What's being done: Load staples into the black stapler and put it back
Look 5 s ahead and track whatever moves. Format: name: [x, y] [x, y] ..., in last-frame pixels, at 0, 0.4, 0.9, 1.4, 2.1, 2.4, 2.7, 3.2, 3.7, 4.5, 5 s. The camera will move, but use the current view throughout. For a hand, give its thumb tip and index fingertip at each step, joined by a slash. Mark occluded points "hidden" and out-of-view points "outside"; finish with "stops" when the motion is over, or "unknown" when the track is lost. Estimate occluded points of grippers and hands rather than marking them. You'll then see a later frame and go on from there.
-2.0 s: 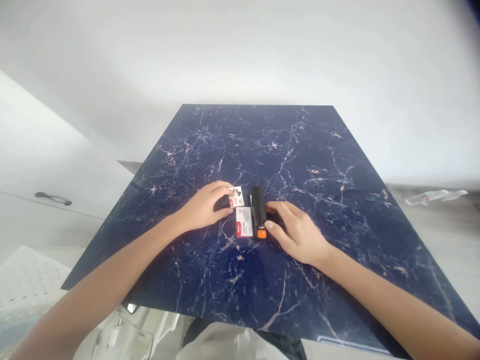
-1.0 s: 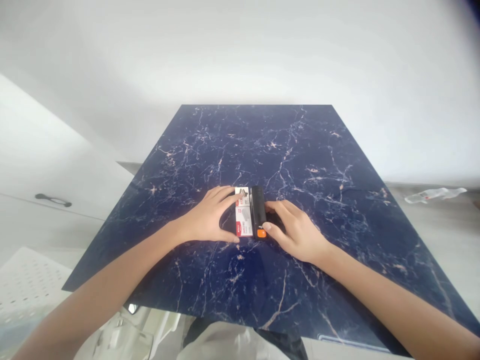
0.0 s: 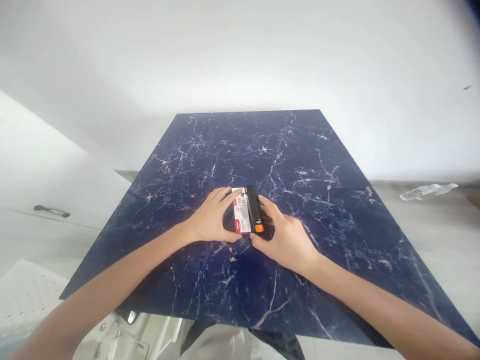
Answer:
black stapler with orange button: [254, 208] [291, 181] [360, 163] [358, 168] [355, 172] stops
red and white staple box: [242, 218] [274, 192] [340, 174] [340, 177] [337, 181] stops
small white staple remover box: [239, 196] [271, 175] [336, 158] [336, 163] [328, 164] stops
left hand: [239, 237]/[245, 191] [273, 209]/[276, 168] [340, 193]/[343, 144] [342, 196]/[341, 150] [232, 144]/[226, 123] [236, 142]/[240, 125] [237, 142]/[244, 132] [238, 143]/[244, 137] [236, 143]/[242, 139] [235, 144]/[242, 141] [236, 157]/[242, 145]
right hand: [259, 233]/[258, 196] [288, 202]/[291, 174] [351, 184]/[363, 157] [355, 182]/[362, 161] [249, 153]/[253, 126] [241, 144]/[242, 127] [242, 142]/[240, 133] [243, 144]/[238, 138] [242, 144]/[236, 141] [242, 145]/[235, 144] [245, 157]/[237, 148]

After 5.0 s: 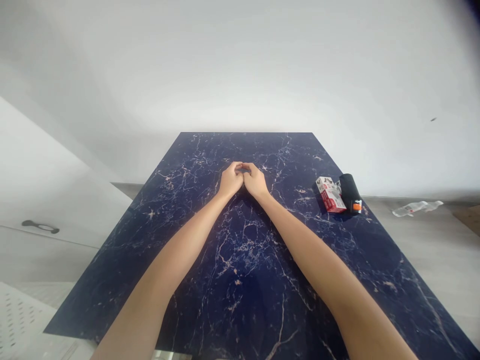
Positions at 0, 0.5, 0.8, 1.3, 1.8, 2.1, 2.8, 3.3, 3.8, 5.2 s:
black stapler with orange button: [350, 193] [350, 193] [350, 193] [350, 193] [351, 194] [312, 184] [178, 197] [180, 196] [182, 192] [190, 190]
red and white staple box: [335, 200] [335, 200] [335, 200] [335, 200] [335, 200] [298, 196] [169, 203] [168, 202] hidden [148, 202]
red and white staple box: [334, 208] [334, 208] [334, 208] [334, 208] [334, 208] [295, 205] [164, 214] hidden hidden [140, 212]
small white staple remover box: [325, 184] [325, 184] [325, 184] [325, 184] [325, 184] [291, 181] [171, 184] [171, 188] hidden [164, 186]
left hand: [239, 175]/[244, 164] [239, 175]/[245, 165] [238, 174]/[242, 167] [238, 175]/[237, 181] [241, 178]/[238, 181] [226, 175]/[221, 183] [162, 181]/[173, 179] [177, 209]/[175, 181] [180, 202]/[183, 184] [189, 200]/[199, 198]
right hand: [247, 175]/[239, 166] [248, 176]/[241, 167] [248, 175]/[244, 167] [314, 160]/[325, 167] [347, 188]/[357, 190] [305, 188]/[315, 188] [180, 177]/[189, 176] [185, 179]/[184, 190] [198, 179]/[194, 179] unknown

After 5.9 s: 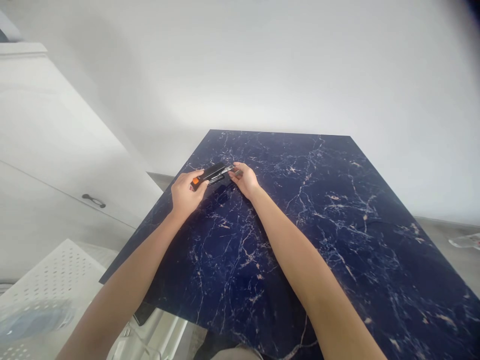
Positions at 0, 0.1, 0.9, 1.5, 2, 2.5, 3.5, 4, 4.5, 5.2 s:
black stapler with orange button: [210, 175] [210, 175] [210, 180] [206, 182] [207, 178] [207, 178] [207, 181] [208, 179] [207, 179] [229, 198]
red and white staple box: [213, 196] [213, 196] [213, 196] [213, 196] [213, 196] [213, 196] [213, 196] [213, 196] [213, 196] [230, 217]
small white staple remover box: [198, 175] [198, 175] [198, 175] [198, 175] [198, 175] [198, 175] [204, 173] [207, 170] [216, 176] [232, 187]
left hand: [206, 181]/[204, 173] [207, 181]/[204, 173] [202, 181]/[205, 176] [190, 184]/[194, 175] [220, 190]/[225, 187] [192, 177]/[196, 174] [200, 178]/[204, 175] [207, 188]/[211, 175] unknown
right hand: [236, 164]/[234, 164] [234, 165]/[232, 164] [230, 176]/[223, 171] [226, 178]/[219, 169] [234, 167]/[228, 171] [227, 169]/[222, 176] [230, 167]/[226, 175] [223, 169]/[220, 177] [226, 168]/[221, 175] [276, 157]/[263, 161]

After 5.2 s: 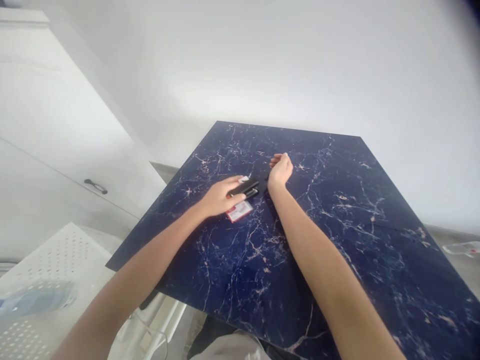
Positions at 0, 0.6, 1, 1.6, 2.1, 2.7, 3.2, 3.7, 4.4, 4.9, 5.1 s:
black stapler with orange button: [244, 190] [264, 216] [275, 213] [279, 207] [280, 207] [277, 207] stops
red and white staple box: [239, 210] [251, 235] stops
small white staple remover box: [244, 180] [262, 202] [275, 198] stops
silver strip of staples: hidden [268, 241] [268, 241] [268, 241] [284, 237] [315, 217] [313, 212] [306, 213] [300, 222] stops
left hand: [244, 197]/[250, 185] [252, 217]/[258, 189] [256, 215]/[263, 194] [257, 211]/[262, 196] [257, 212]/[263, 196] [256, 211]/[262, 196] [255, 212]/[262, 197] stops
right hand: [287, 152]/[273, 156] [287, 224]/[276, 210] [279, 228]/[282, 230] [294, 239]/[286, 235] [291, 239]/[281, 234] [317, 213]/[318, 213] [318, 215]/[309, 216] [310, 219]/[303, 219] [300, 223]/[295, 212] [299, 224]/[293, 215] [306, 220]/[303, 215]

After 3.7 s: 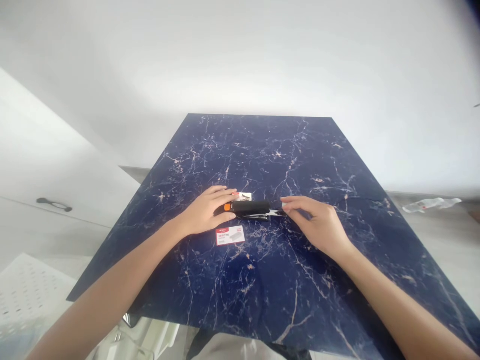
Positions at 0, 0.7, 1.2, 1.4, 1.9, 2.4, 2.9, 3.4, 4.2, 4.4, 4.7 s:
black stapler with orange button: [248, 208] [248, 208] [248, 209] [249, 208] [248, 209] [247, 208] [246, 207] [266, 210] [255, 220] stops
red and white staple box: [230, 235] [230, 235] [230, 235] [230, 235] [230, 235] [230, 235] [230, 235] [238, 236] [235, 234] [239, 234] [241, 233]
silver strip of staples: [283, 204] [280, 213] [279, 213] [276, 212] [275, 213] hidden hidden hidden hidden hidden hidden
left hand: [233, 214]/[240, 196] [234, 213]/[240, 195] [234, 214]/[241, 195] [234, 214]/[240, 195] [231, 220]/[239, 199] [229, 218]/[230, 208] [233, 221]/[231, 210] [249, 246]/[256, 225] [233, 249]/[252, 221] [237, 246]/[251, 221] [241, 248]/[243, 227]
right hand: [288, 209]/[281, 210] [279, 215]/[274, 204] [278, 215]/[273, 207] [285, 211]/[281, 206] [284, 220]/[281, 221] [277, 229]/[276, 233] [265, 249]/[267, 245] [276, 221]/[278, 198] [263, 250]/[260, 208] [261, 252]/[260, 210] [261, 252]/[259, 212]

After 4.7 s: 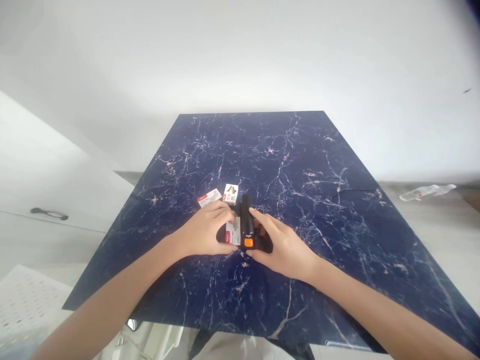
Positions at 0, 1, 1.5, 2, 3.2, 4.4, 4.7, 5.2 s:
black stapler with orange button: [247, 221] [248, 221] [248, 221] [248, 221] [248, 221] [248, 221] [247, 221] [266, 204]
red and white staple box: [209, 198] [216, 215] [233, 234] [233, 234] [233, 234] [233, 234] [233, 234] [253, 219]
small white staple remover box: [230, 194] [230, 194] [230, 194] [230, 194] [235, 210] [234, 210] [235, 210] [259, 199]
left hand: [234, 247]/[235, 226] [216, 228]/[226, 207] [235, 250]/[243, 224] [237, 251]/[245, 201] [228, 253]/[239, 201] [234, 257]/[237, 196] [234, 257]/[238, 196] [254, 237]/[257, 183]
right hand: [254, 249]/[249, 210] [253, 250]/[247, 211] [255, 249]/[248, 211] [255, 248]/[249, 211] [254, 250]/[249, 210] [255, 248]/[249, 210] [249, 250]/[252, 206] [266, 223]/[269, 191]

